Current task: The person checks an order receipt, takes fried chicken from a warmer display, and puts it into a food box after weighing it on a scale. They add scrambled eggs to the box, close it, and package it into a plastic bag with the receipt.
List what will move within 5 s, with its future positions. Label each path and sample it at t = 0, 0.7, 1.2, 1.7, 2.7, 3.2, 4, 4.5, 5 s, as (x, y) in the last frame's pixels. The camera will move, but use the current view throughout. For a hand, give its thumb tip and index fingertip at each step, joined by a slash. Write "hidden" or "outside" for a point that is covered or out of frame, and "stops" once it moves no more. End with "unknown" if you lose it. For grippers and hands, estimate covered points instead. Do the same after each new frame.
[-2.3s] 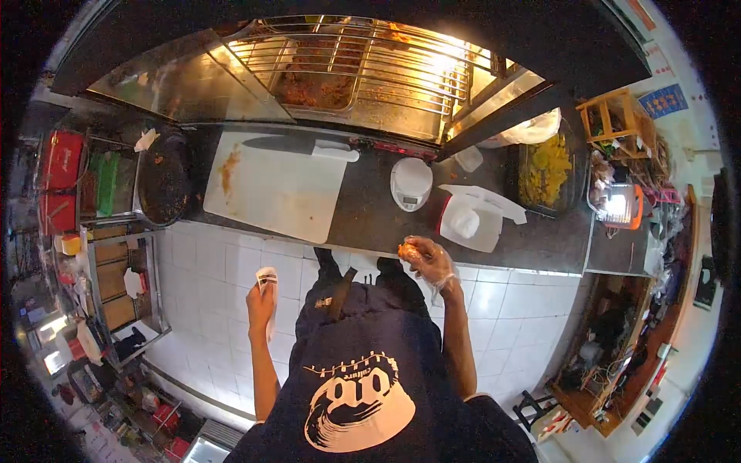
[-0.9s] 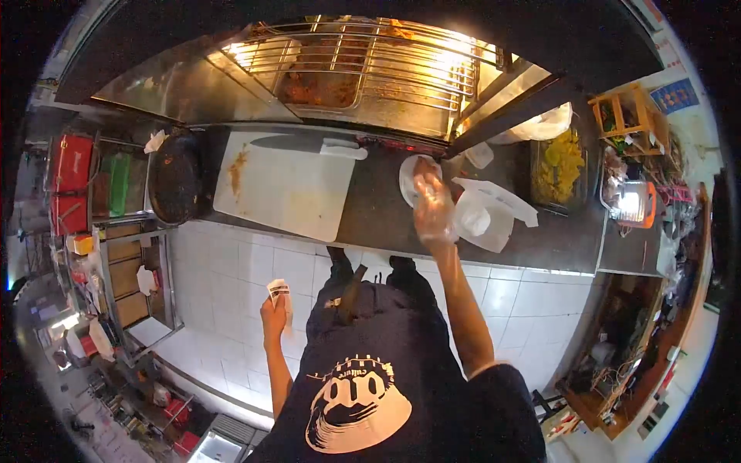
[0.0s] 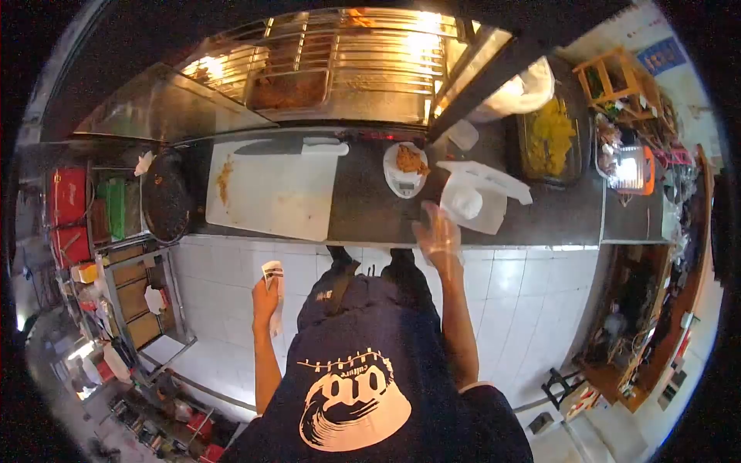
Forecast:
paper order receipt: (274, 289) (284, 329) (276, 329) (275, 329) (276, 335) (285, 345) (278, 337) (266, 295) (256, 284)
fried chicken piece: (411, 160) (393, 167) (357, 82) (336, 38) hidden hidden hidden hidden hidden
fried chicken piece: hidden hidden hidden hidden hidden hidden (365, 43) (416, 167) (496, 229)
left hand: (275, 278)/(274, 276) (281, 322)/(284, 321) (271, 320)/(274, 320) (267, 319)/(270, 318) (277, 336)/(282, 335) (285, 347)/(290, 346) (265, 324)/(271, 322) (248, 278)/(246, 272) (241, 260)/(240, 253)
right hand: (421, 226)/(427, 214) (391, 171)/(395, 154) (339, 97)/(354, 77) (322, 50)/(339, 44) (222, 191)/(227, 174) (231, 182)/(236, 163) (348, 47)/(357, 34) (461, 166)/(406, 135) (486, 223)/(494, 221)

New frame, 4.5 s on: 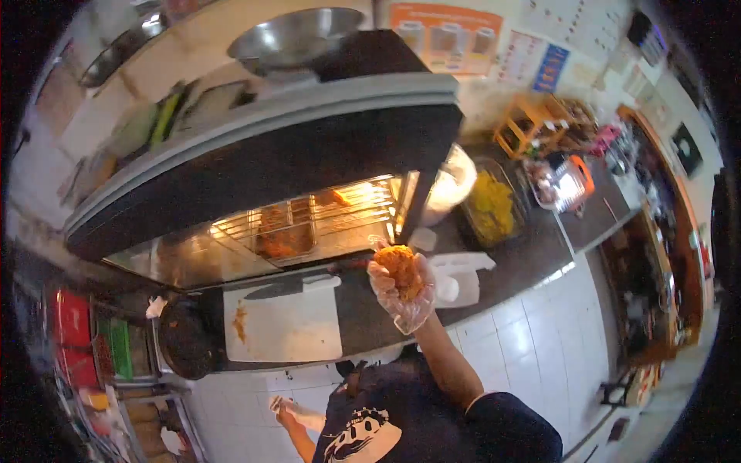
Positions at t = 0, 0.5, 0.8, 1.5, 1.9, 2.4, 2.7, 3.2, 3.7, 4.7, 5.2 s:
paper order receipt: (301, 414) (292, 404) (289, 407) (323, 384) (330, 380) (256, 308) (244, 261) (318, 245) (386, 235) (291, 357) (288, 353)
fried chicken piece: (397, 265) (473, 292) (465, 283) (493, 278) (515, 283) stops
red and white paper food box: (456, 284) (456, 284) (456, 284) (480, 281) (504, 277) stops
sliding glass warmer door: (185, 257) (185, 257) (185, 257) (185, 257) (185, 257) (185, 257) (188, 257) (268, 238) (318, 229) (335, 223) (335, 223)
left hand: (281, 402)/(277, 398) (273, 385)/(270, 380) (268, 388)/(264, 383) (304, 372)/(305, 367) (314, 371)/(316, 366) (247, 310)/(245, 304) (226, 257)/(212, 256) (313, 253)/(282, 246) (391, 245)/(372, 228) (251, 352)/(264, 332) (249, 342)/(262, 323)
right hand: (421, 255)/(387, 250) (463, 292)/(470, 288) (484, 291)/(495, 280) (472, 292)/(479, 275) (431, 291)/(427, 271) (344, 313)/(339, 290) (442, 304)/(450, 287) (419, 280)/(419, 270) (454, 320)/(460, 305) (400, 312)/(397, 296) (415, 326)/(414, 310)

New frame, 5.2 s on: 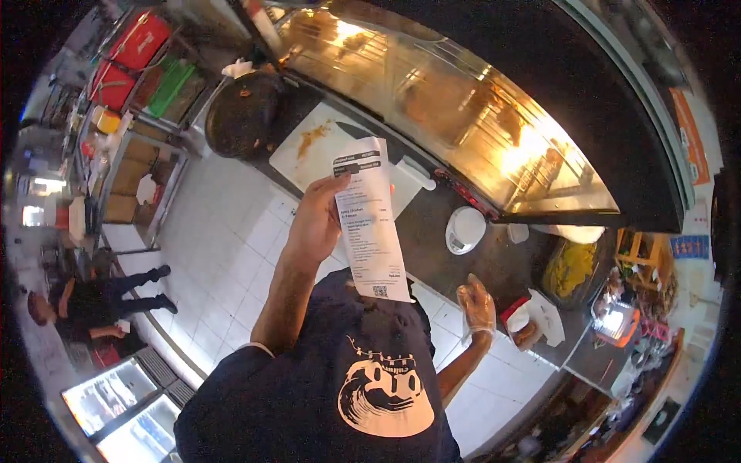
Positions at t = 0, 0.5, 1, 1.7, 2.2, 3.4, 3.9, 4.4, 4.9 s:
paper order receipt: (370, 221) (435, 270) (489, 341) (418, 378) (454, 323) (506, 254) (539, 320) (491, 329) (477, 329)
small green sauce packet: hidden hidden hidden hidden (587, 322) (519, 307) stops
dark translucent container lid: (572, 267) (572, 267) (572, 267) (572, 267) (572, 267) (572, 267) (572, 267) (575, 257) (621, 253)
left hand: (344, 174)/(370, 167) (433, 225)/(441, 211) (489, 313)/(487, 295) (386, 367)/(386, 347) (446, 291)/(449, 272) (518, 226)/(507, 200) (550, 294)/(543, 290) (488, 310)/(485, 299) (468, 313)/(462, 298)
right hand: (461, 292)/(471, 278) (499, 325)/(504, 321) (599, 269)/(599, 262) (580, 199)/(579, 197) (608, 333)/(607, 328) (572, 327)/(569, 319) (574, 321)/(572, 321) (560, 308)/(559, 306) (616, 301)/(618, 294)

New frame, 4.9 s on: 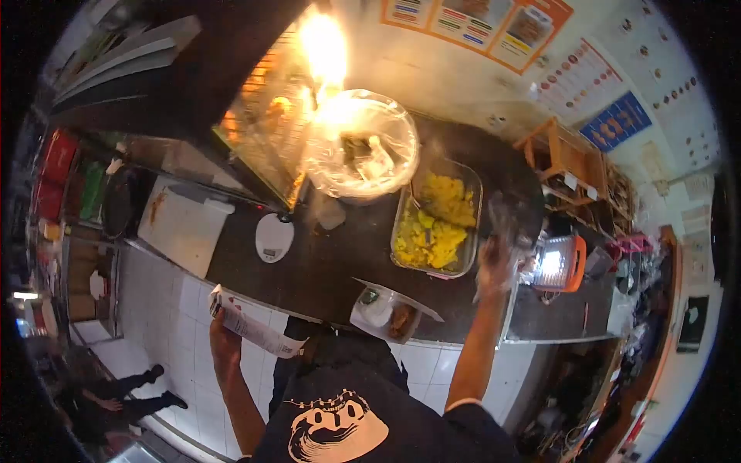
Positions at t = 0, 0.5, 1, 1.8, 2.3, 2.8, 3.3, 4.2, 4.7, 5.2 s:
paper order receipt: (252, 328) (265, 325) (259, 335) (251, 242) (240, 305) (281, 352) (324, 368) (272, 389) (285, 386) (286, 373)
dark translucent container lid: (492, 179) (479, 102) stops
green plastic serving scoop: (425, 220) (426, 219) (427, 248) (412, 253) (406, 252) (412, 256) (429, 321) (399, 302) (417, 229) (437, 264)
portion of scrambled eggs: hidden hidden hidden hidden hidden (408, 249) (425, 318) (360, 315) stops
left hand: (219, 310)/(223, 298) (233, 305)/(235, 294) (221, 314)/(224, 304) (230, 213)/(196, 185) (207, 293)/(213, 275) (260, 341)/(263, 327) (295, 362)/(305, 347) (231, 395)/(238, 376) (242, 384)/(247, 366) (245, 369)/(254, 352)
right hand: (489, 244)/(492, 232) (427, 235)/(435, 237) (428, 259)/(434, 259) (416, 264)/(424, 262) (403, 267)/(411, 266) (427, 259)/(426, 265) (445, 332)/(442, 336) (396, 332)/(396, 333) (416, 251)/(421, 252) (441, 265)/(437, 266)

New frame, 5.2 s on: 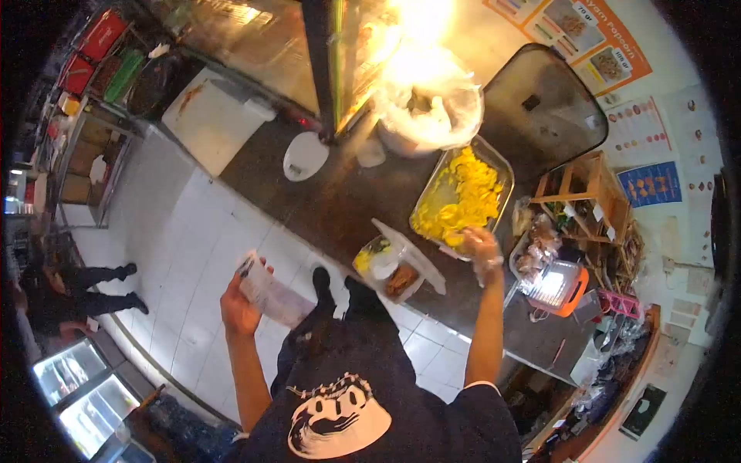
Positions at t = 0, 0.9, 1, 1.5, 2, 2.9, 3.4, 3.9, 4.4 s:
paper order receipt: (272, 294) (267, 294) (269, 292) (285, 291) (409, 329) (472, 299) stops
green plastic serving scoop: (455, 237) (446, 242) (462, 230) (457, 197) stops
left hand: (236, 274)/(251, 258) (221, 281)/(246, 265) (222, 280)/(250, 264) (238, 278)/(266, 263) (439, 326)/(441, 317) (504, 386)/(511, 364) (398, 337)/(382, 297) (304, 242)/(324, 229) (284, 211)/(288, 204)
right hand: (466, 234)/(461, 235) (433, 282)/(433, 276) (460, 268)/(458, 260) (386, 312)/(388, 305) (437, 357)/(439, 353) (550, 312)/(547, 294) (385, 269)/(376, 240) (311, 243)/(315, 220) (323, 287)/(320, 268)

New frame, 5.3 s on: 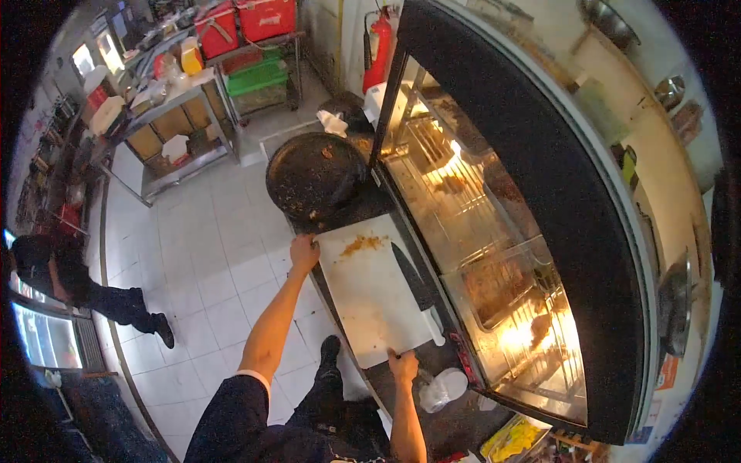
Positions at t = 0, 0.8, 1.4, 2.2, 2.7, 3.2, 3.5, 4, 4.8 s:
left hand: (314, 243)/(313, 238) (320, 230)/(311, 228) (335, 228)/(323, 226) outside unknown
right hand: (388, 350)/(404, 354) (391, 353)/(406, 356) (389, 354)/(404, 355) (399, 447)/(421, 441) outside outside outside outside outside

